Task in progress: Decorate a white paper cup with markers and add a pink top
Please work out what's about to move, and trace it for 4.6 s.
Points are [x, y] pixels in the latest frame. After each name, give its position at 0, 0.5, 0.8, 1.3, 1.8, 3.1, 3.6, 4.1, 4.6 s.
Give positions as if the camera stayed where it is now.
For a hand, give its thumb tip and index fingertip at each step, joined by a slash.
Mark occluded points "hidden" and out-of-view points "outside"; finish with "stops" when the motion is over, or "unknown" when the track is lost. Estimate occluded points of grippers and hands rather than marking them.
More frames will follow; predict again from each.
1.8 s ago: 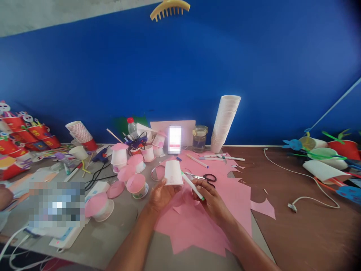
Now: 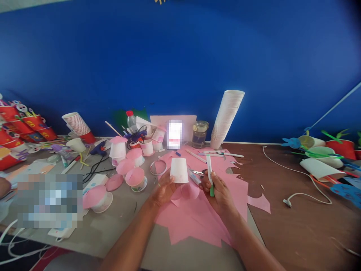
white marker with green end: [210, 175] [210, 173] [211, 173] [208, 172] [208, 181] [208, 180] [205, 182] [201, 178] [203, 175]
left hand: [174, 175]/[179, 164] [176, 177]/[171, 163] [179, 181]/[174, 165] [181, 181]/[182, 177] [197, 192]/[197, 195] [198, 189]/[198, 200] [200, 196]/[201, 209] [195, 192]/[196, 203] [199, 193]/[202, 203]
right hand: [211, 169]/[206, 176] [212, 170]/[206, 173] [213, 169]/[205, 173] [207, 175]/[205, 174] [198, 181]/[197, 187] [199, 182]/[198, 190] [202, 182]/[199, 195] [199, 183]/[190, 195] [203, 178]/[197, 190]

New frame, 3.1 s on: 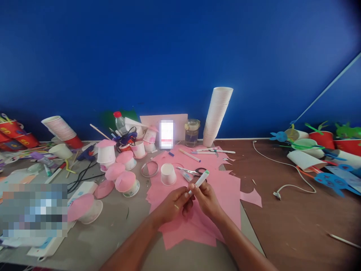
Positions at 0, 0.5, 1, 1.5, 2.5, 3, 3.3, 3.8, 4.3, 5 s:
white marker with green end: [200, 181] [197, 183] [192, 180] [195, 176] [219, 176] [204, 185] [200, 186] [197, 193] [203, 199] [201, 205]
left hand: [191, 191]/[191, 202] [192, 198]/[194, 211] [187, 194]/[189, 206] [191, 195]/[195, 205] [163, 170]/[157, 167] [170, 180]/[166, 171] [167, 172]/[165, 170] [169, 177]/[174, 177] [164, 175]/[170, 181] [166, 176]/[174, 175]
right hand: [190, 184]/[191, 191] [193, 183]/[191, 197] [190, 185]/[183, 198] [195, 179]/[189, 192] [210, 172]/[207, 167] [195, 180]/[191, 175] [192, 183]/[188, 176] [187, 191]/[187, 178] [196, 197]/[197, 176] [192, 197]/[186, 191]

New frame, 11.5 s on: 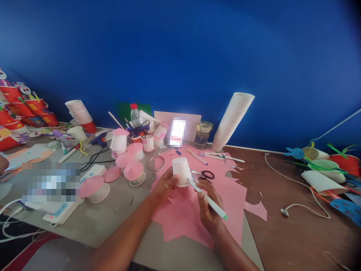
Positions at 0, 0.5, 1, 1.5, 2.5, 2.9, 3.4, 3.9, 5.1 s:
white marker with green end: [209, 200] [210, 200] [208, 200] [210, 193] [209, 198] stops
left hand: [179, 175]/[182, 169] [178, 176]/[182, 169] [177, 175]/[182, 172] [173, 170]/[176, 175] [173, 169]/[179, 169] [175, 170]/[180, 169] [174, 170]/[179, 169] [174, 171]/[179, 168] [174, 172]/[178, 164]
right hand: [202, 192]/[196, 187] [202, 192]/[197, 186] [202, 194]/[196, 187] [202, 187]/[201, 175] [203, 195]/[198, 180] [201, 195]/[196, 185] stops

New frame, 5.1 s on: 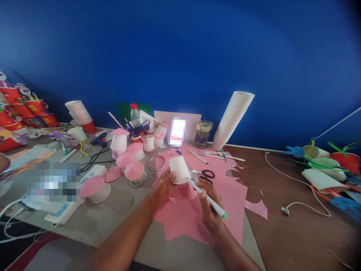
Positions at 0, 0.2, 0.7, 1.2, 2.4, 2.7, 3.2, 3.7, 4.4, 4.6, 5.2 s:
white paper cup: [179, 170] [179, 170] [180, 170] [175, 167] [180, 160] [178, 168] stops
white marker with green end: [208, 199] [208, 199] [211, 200] [206, 201] [209, 201] [209, 195] [202, 195] stops
left hand: [175, 171]/[179, 163] [175, 171]/[178, 164] [174, 170]/[179, 165] [171, 166]/[173, 167] [173, 159]/[175, 162] [173, 168]/[179, 159] stops
right hand: [202, 193]/[196, 186] [203, 193]/[196, 186] [205, 194]/[197, 187] [199, 198]/[195, 186] [199, 201]/[200, 185] [208, 194]/[196, 180] [199, 192]/[191, 184] [197, 192]/[189, 183] stops

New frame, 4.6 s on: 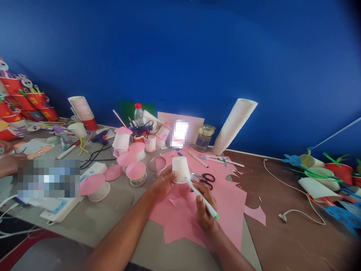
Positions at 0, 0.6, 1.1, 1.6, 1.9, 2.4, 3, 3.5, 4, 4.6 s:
white marker with green end: [202, 199] [203, 200] [204, 200] [205, 200] [204, 199] [203, 198] [203, 200] [204, 199] [206, 192] [202, 194]
left hand: [176, 171]/[180, 161] [176, 171]/[181, 161] [176, 171]/[181, 161] [176, 171]/[181, 161] [176, 171]/[181, 161] [176, 172]/[182, 162] [176, 172]/[181, 162] [176, 171]/[180, 161] [176, 169]/[182, 169] [179, 173]/[187, 169]
right hand: [199, 196]/[193, 186] [199, 196]/[193, 186] [200, 195]/[193, 187] [200, 195]/[193, 187] [200, 195]/[193, 186] [200, 195]/[193, 186] [200, 196]/[193, 187] [201, 195]/[193, 187] [200, 189]/[203, 175] [196, 192]/[196, 177]

